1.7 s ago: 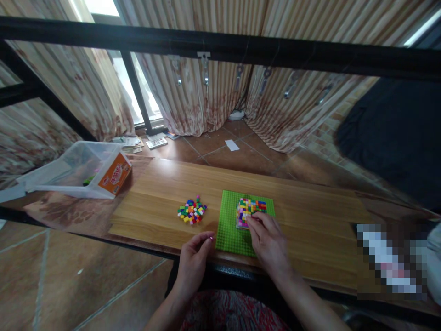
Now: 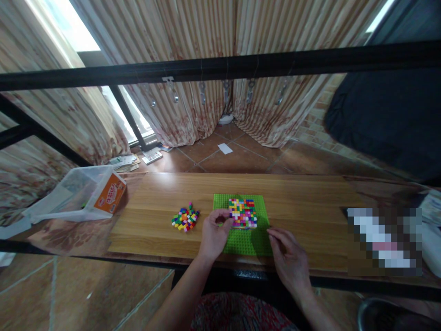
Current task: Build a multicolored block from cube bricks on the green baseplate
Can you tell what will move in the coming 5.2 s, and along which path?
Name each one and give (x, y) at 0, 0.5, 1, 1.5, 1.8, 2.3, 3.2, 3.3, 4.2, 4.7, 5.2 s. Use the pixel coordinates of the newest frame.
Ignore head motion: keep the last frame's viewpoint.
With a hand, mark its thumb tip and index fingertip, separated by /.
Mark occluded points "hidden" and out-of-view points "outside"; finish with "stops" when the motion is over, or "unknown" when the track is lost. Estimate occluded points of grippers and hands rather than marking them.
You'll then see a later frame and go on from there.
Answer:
small purple cube brick: (191, 205) (191, 205) (191, 205) hidden hidden hidden (229, 218) (229, 218) (230, 217) (229, 217) hidden
left hand: (232, 220)/(231, 216) (233, 218)/(231, 214) (232, 218)/(230, 216) (189, 204)/(189, 206) (189, 205)/(192, 207) (217, 212)/(219, 214) (227, 219)/(230, 218) (227, 219)/(230, 217) (228, 215)/(230, 218) (226, 216)/(230, 220) (179, 227)/(183, 223)

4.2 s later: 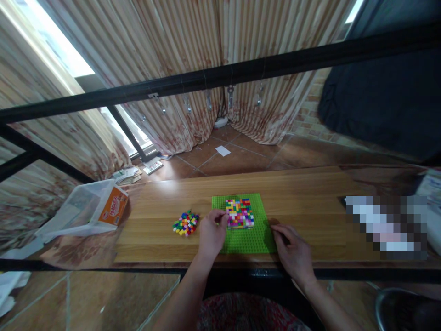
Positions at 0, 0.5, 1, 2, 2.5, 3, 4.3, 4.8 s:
small green cube brick: hidden hidden hidden hidden hidden (236, 249) (252, 218) (252, 216)
small dark blue cube brick: hidden hidden hidden hidden hidden (233, 251) (212, 235) (213, 236)
small dark blue cube brick: hidden hidden hidden hidden hidden (230, 252) (211, 236) (212, 236)
left hand: (225, 216)/(228, 219) (224, 218)/(228, 221) (180, 233)/(184, 228) (179, 219)/(185, 217) (190, 227)/(189, 228) (237, 257)/(234, 256) (215, 238)/(215, 240) (215, 239)/(215, 240)
right hand: (276, 232)/(271, 230) (275, 233)/(271, 231) (274, 235)/(271, 231) (273, 235)/(271, 231) (267, 234)/(264, 229) (238, 251)/(236, 249) (253, 222)/(252, 219) (251, 219)/(255, 215)

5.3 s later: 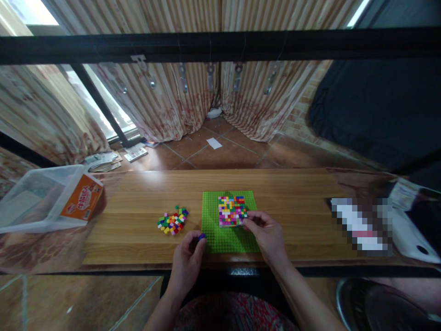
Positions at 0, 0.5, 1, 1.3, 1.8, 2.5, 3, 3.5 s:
small dark blue cube brick: (203, 235) (204, 236) (215, 243) (236, 254) (243, 257) (247, 219) (244, 217) (242, 216)
small dark blue cube brick: (202, 236) (203, 236) (214, 244) (234, 254) (240, 257) (207, 240) stops
left hand: (205, 240)/(204, 239) (206, 239)/(205, 240) (218, 250)/(217, 248) (239, 260)/(238, 255) (247, 261)/(242, 260) (211, 244)/(208, 243) stops
right hand: (242, 219)/(247, 216) (241, 217)/(245, 214) (248, 237)/(244, 236) (241, 256)/(237, 252) (245, 260)/(243, 267) (249, 223)/(247, 223) (243, 219)/(245, 220) (241, 218)/(244, 218)

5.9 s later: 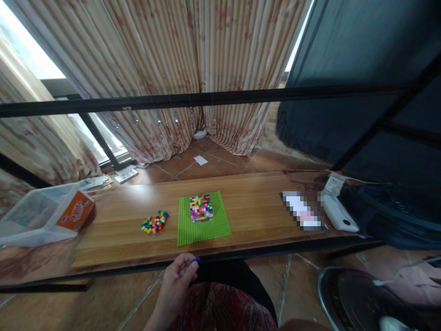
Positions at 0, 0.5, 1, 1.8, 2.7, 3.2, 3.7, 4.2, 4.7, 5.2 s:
small dark blue cube brick: (198, 259) (193, 256) (194, 255) (210, 244) (206, 209) (209, 211) (208, 210) (208, 212) hidden hidden
small blue cube brick: (195, 260) (190, 258) (191, 256) (207, 245) (207, 226) (208, 226) (206, 225) (204, 225) (200, 226) (204, 227)
left hand: (200, 262)/(196, 263) (196, 257)/(193, 258) (198, 258)/(196, 258) (214, 247)/(212, 251) (207, 228)/(209, 213) (208, 229)/(209, 212) (209, 230)/(210, 213) (205, 228)/(206, 215) (201, 226)/(200, 228) (202, 231)/(202, 228)

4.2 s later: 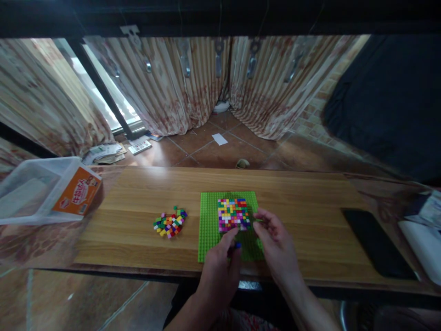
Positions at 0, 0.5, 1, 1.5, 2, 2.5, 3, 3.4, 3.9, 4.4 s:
small blue cube brick: (238, 246) (237, 255) (242, 256) (245, 232) (242, 227) (243, 227) (244, 227) hidden hidden hidden
left hand: (240, 251)/(240, 230) (244, 262)/(237, 258) (240, 263)/(238, 253) (241, 258)/(240, 235) (238, 251)/(240, 227) (239, 253)/(240, 226) (241, 254)/(241, 227) (240, 254)/(240, 227) (240, 256)/(240, 227) (238, 258)/(239, 228)
right hand: (255, 222)/(256, 212) (243, 261)/(238, 256) (248, 258)/(243, 257) (249, 236)/(247, 235) (243, 232)/(246, 232) (246, 233)/(247, 233) (250, 225)/(254, 224) (245, 222)/(249, 218) stops

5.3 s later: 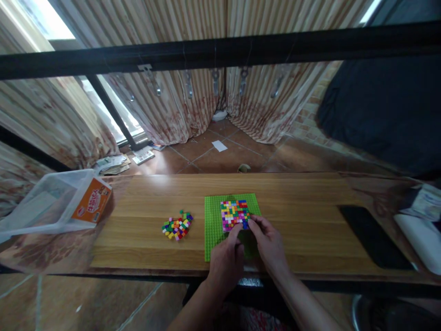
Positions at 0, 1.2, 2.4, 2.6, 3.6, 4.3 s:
small indigo cube brick: hidden hidden (204, 247) (229, 265) (246, 260) (255, 229)
left hand: (239, 247)/(240, 225) (233, 252)/(237, 232) (172, 237)/(166, 222) (188, 244)/(182, 229) (222, 259)/(226, 243) (232, 251)/(237, 237)
right hand: (249, 220)/(248, 218) (216, 199)/(225, 206) (205, 249)/(201, 251) (231, 268)/(226, 268) (255, 263)/(250, 256) (260, 235)/(252, 230)

